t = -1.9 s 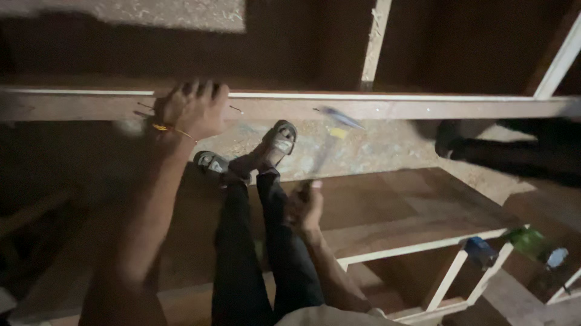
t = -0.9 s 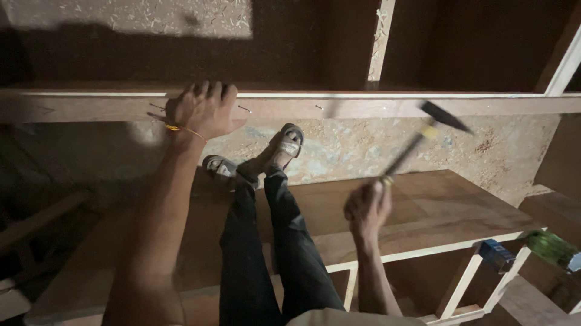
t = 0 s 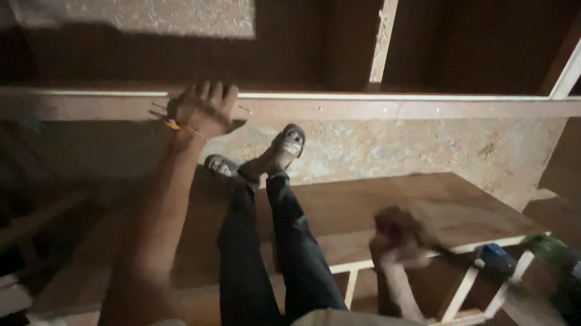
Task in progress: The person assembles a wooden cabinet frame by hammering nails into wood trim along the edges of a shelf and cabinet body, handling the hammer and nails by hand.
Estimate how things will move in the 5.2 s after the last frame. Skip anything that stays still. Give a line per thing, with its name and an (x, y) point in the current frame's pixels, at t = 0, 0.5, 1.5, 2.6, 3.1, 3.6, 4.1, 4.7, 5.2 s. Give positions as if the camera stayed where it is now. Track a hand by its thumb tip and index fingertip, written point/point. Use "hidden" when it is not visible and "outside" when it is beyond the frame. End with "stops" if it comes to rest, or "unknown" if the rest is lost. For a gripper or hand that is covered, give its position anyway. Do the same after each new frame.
hammer with yellow-banded handle: (463, 261) (460, 245) (324, 165) (311, 129) (356, 151) (410, 261) (336, 212) (258, 160) (218, 121)
left hand: (247, 122)/(229, 90) (249, 118)/(237, 80) (194, 102)/(167, 81) (189, 103)/(169, 78) (191, 103)/(166, 81) (195, 104)/(171, 73) (196, 103)/(176, 74) (163, 102)/(133, 70) (158, 103)/(134, 77)
right hand: (393, 215)/(384, 209) (385, 230)/(378, 217) (306, 200)/(304, 204) (305, 173)/(301, 167) (313, 185)/(307, 173) (311, 172)/(309, 165) (298, 177)/(300, 170) (260, 195)/(262, 200) (238, 175)/(243, 176)

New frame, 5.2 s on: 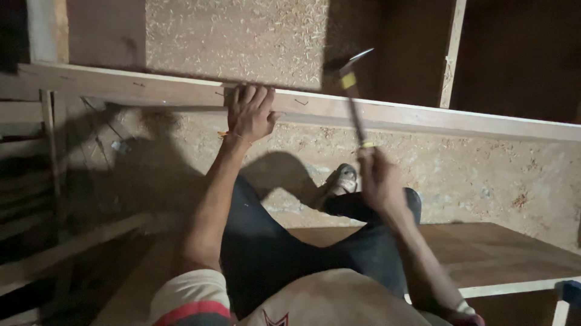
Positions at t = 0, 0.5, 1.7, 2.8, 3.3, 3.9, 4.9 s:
hammer with yellow-banded handle: (355, 110) (460, 156) (333, 133) (280, 146) (282, 113) (422, 213) (280, 126)
left hand: (280, 112)/(274, 87) (282, 114)/(272, 88) (283, 111)/(273, 84) (202, 100)/(196, 75) (206, 102)/(196, 79) (203, 103)/(195, 79) (204, 97)/(205, 69)
right hand: (368, 156)/(365, 163) (403, 173)/(394, 171) (348, 172)/(350, 171) (289, 189)/(298, 193) (296, 165)/(298, 164) (357, 197)/(344, 179) (283, 160)/(289, 160)

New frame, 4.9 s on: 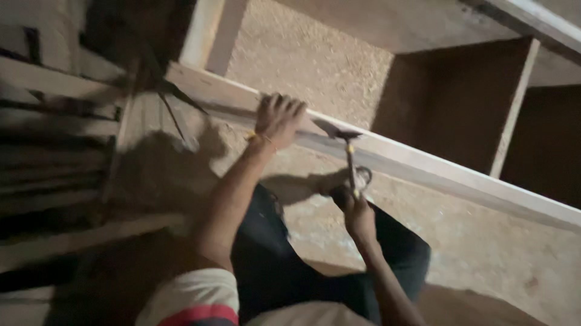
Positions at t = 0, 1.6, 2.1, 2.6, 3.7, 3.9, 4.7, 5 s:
hammer with yellow-banded handle: (351, 163) (301, 131) (302, 133) (306, 138) (322, 184) (334, 157) (245, 123) (311, 142)
left hand: (294, 123)/(305, 100) (245, 104)/(242, 78) (246, 102)/(244, 76) (241, 100)/(244, 79) (225, 105)/(213, 66) (211, 106)/(203, 71) (204, 86)/(206, 70) (205, 91)/(198, 68)
right hand: (348, 194)/(351, 195) (321, 170)/(321, 174) (318, 165)/(320, 173) (311, 175)/(312, 177) (335, 217)/(340, 218) (338, 196)/(344, 204) (261, 161)/(269, 161) (277, 160)/(277, 159)

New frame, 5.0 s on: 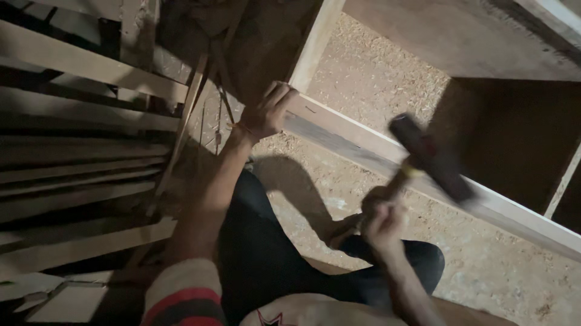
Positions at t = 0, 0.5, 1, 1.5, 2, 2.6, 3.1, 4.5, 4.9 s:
hammer with yellow-banded handle: (404, 177) (336, 146) (353, 134) (344, 124) (339, 127) (335, 129) (313, 132) (347, 172) (474, 160)
left hand: (297, 110)/(297, 90) (287, 106)/(296, 91) (286, 105)/(296, 81) (292, 101)/(278, 80) (290, 104)/(282, 83) (298, 111)/(291, 77) (290, 109)/(287, 75) (270, 72)/(267, 61) (263, 73)/(268, 68)
right hand: (367, 189)/(363, 185) (360, 181)/(357, 188) (353, 172)/(352, 183) (342, 162)/(344, 170) (341, 166)/(344, 172) (336, 166)/(335, 173) (334, 169)/(337, 176) (342, 188)/(344, 198) (387, 198)/(366, 191)

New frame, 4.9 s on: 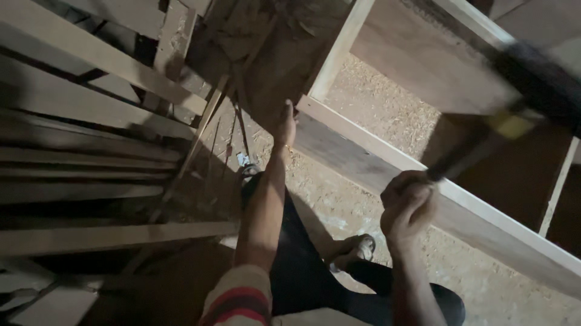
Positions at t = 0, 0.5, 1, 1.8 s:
hammer with yellow-banded handle: (477, 145) (343, 174) (353, 165) (331, 180)
left hand: (290, 84)/(292, 84) (313, 90)/(308, 95) (305, 83)/(303, 91) (319, 88)/(312, 89)
right hand: (403, 181)/(383, 179) (342, 197)/(345, 204) (367, 207)/(361, 213) (328, 204)/(335, 205)

